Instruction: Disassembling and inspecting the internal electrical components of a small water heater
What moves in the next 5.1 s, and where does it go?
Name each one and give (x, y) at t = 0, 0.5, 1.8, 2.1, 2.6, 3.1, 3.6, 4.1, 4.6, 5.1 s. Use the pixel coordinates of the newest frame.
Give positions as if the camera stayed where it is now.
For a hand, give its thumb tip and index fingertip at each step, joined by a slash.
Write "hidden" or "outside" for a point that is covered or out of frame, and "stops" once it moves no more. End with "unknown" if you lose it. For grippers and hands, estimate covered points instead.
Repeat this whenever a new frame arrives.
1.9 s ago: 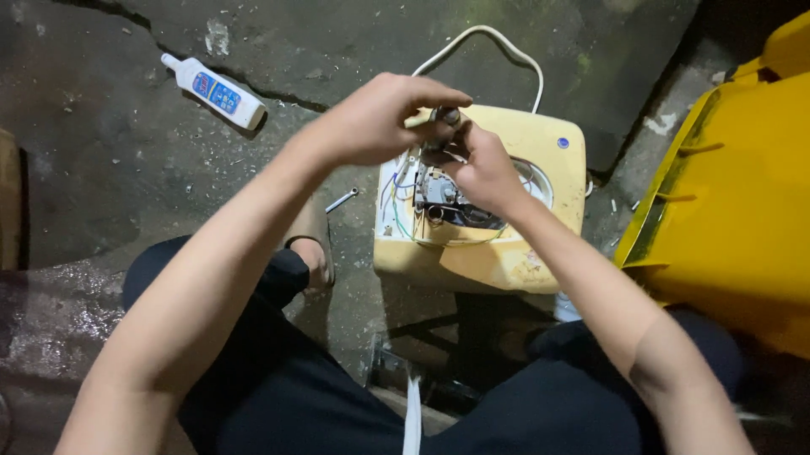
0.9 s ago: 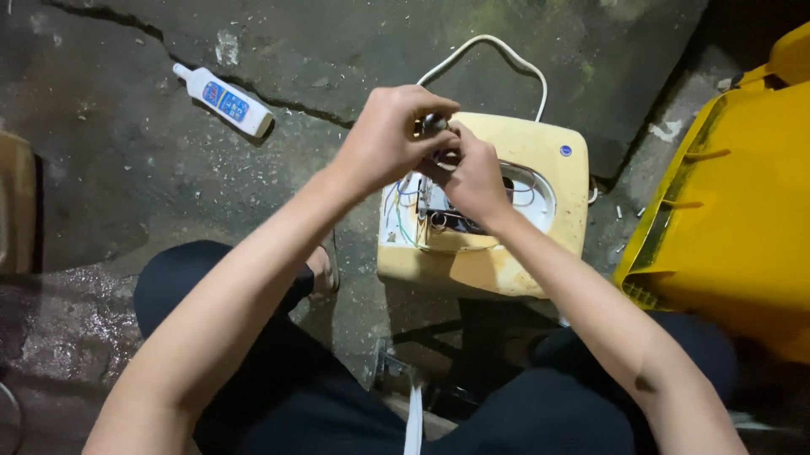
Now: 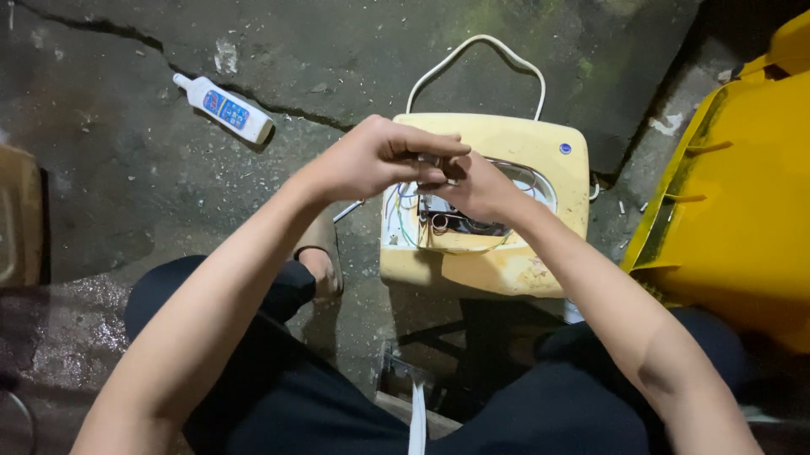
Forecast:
gray and blue screwdriver: (430, 162) (428, 151) (421, 138) (428, 142) (428, 154) (443, 151) (443, 162) (501, 144) (606, 171) (588, 164)
left hand: (444, 175)/(464, 145) (445, 149)/(444, 126) (422, 146)/(425, 124) (430, 141)/(426, 133) (429, 161)/(455, 148) (439, 156)/(446, 153) (435, 162)/(455, 163) (396, 148)/(400, 150) (376, 201)/(391, 196) (397, 198)/(400, 194)
right hand: (426, 183)/(420, 179) (415, 175)/(418, 166) (434, 167)/(413, 119) (422, 162)/(420, 153) (442, 183)/(429, 165) (415, 171)/(438, 157) (436, 176)/(435, 166) (469, 156)/(496, 142) (609, 167)/(606, 171) (590, 161)/(593, 167)

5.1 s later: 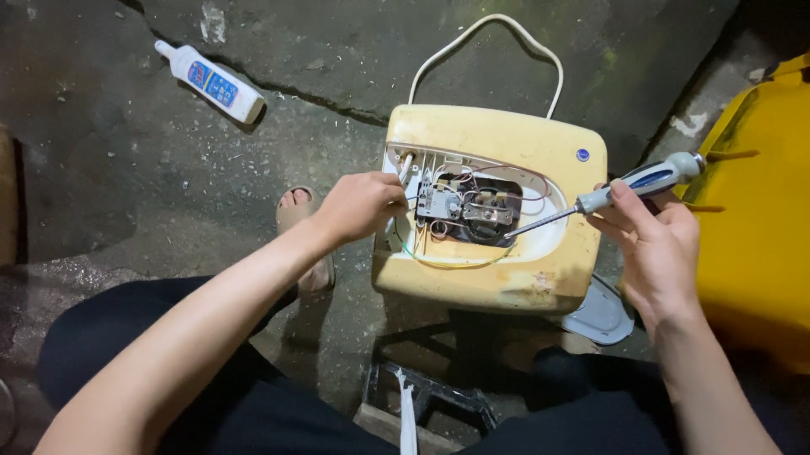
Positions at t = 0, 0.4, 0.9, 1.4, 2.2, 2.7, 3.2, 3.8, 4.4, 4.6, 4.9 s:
gray and blue screwdriver: (620, 192) (612, 193) (609, 190) (607, 191) (595, 193) (609, 193) (588, 185) (603, 193) outside outside outside
left hand: (396, 208)/(399, 204) (394, 211)/(403, 203) (404, 206)/(406, 203) (407, 206)/(413, 200) (409, 208)/(416, 198) (390, 195)/(389, 179) (404, 210)/(401, 197) (410, 210)/(400, 196) (408, 204)/(396, 190) (396, 202)/(378, 180) (485, 293)/(490, 254)
right hand: (624, 190)/(625, 195) (614, 192)/(610, 195) (613, 189)/(607, 187) (612, 190)/(606, 190) (595, 194)/(590, 191) (611, 191)/(609, 192) (592, 182)/(597, 186) (609, 189)/(609, 193) (791, 240)/outside outside outside

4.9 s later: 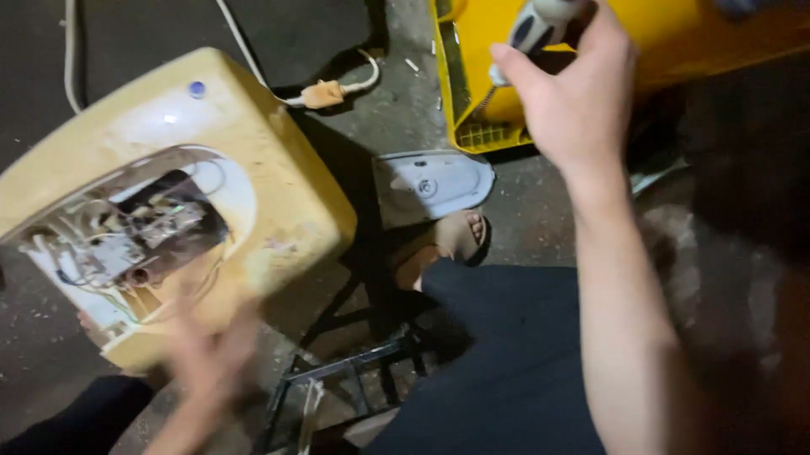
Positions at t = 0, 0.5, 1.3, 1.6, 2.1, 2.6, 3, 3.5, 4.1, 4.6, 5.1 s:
gray and blue screwdriver: (524, 40) (573, 31) outside (432, 3) (176, 141) (130, 156) (140, 147) (152, 138) (150, 141) (85, 175) (1, 234)
left hand: (252, 296)/(210, 265) (399, 206)/(397, 197) (420, 212)/(422, 199) (271, 198)/(284, 176) (94, 267)/(93, 261) (126, 256)/(115, 252) (133, 252)/(123, 249) (133, 250)/(111, 243) (138, 251)/(134, 249) (151, 250)/(148, 245) (121, 266)/(119, 252)
right hand: (502, 58)/(535, 13) (540, 49)/(566, 29) (471, 9)/outside (412, 14)/outside (171, 163)/(169, 135) (127, 181)/(119, 146) (136, 170)/(133, 138) (150, 163)/(148, 132) (148, 166)/(144, 138) (75, 202)/(83, 165) (2, 269)/(3, 236)

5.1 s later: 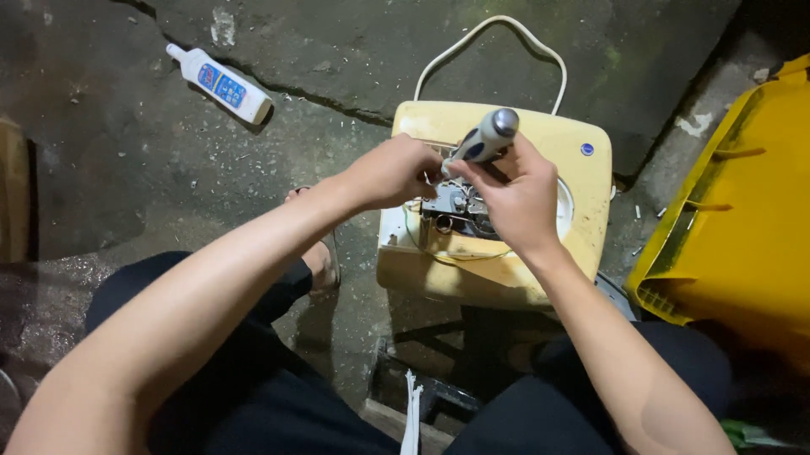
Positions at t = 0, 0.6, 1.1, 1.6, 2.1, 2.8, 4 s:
gray and blue screwdriver: (473, 148) (450, 145) (443, 146) (445, 148) (446, 147) (448, 148) (452, 165)
left hand: (433, 197)/(436, 186) (448, 196)/(424, 187) (448, 195)/(427, 188) (446, 194)/(433, 188) (443, 192)/(430, 189) (445, 195)/(428, 188) (453, 187)/(477, 154)
right hand: (448, 165)/(471, 149) (427, 168)/(443, 148) (426, 170)/(439, 150) (428, 169)/(440, 147) (429, 170)/(441, 148) (430, 171)/(443, 152) (436, 196)/(435, 190)

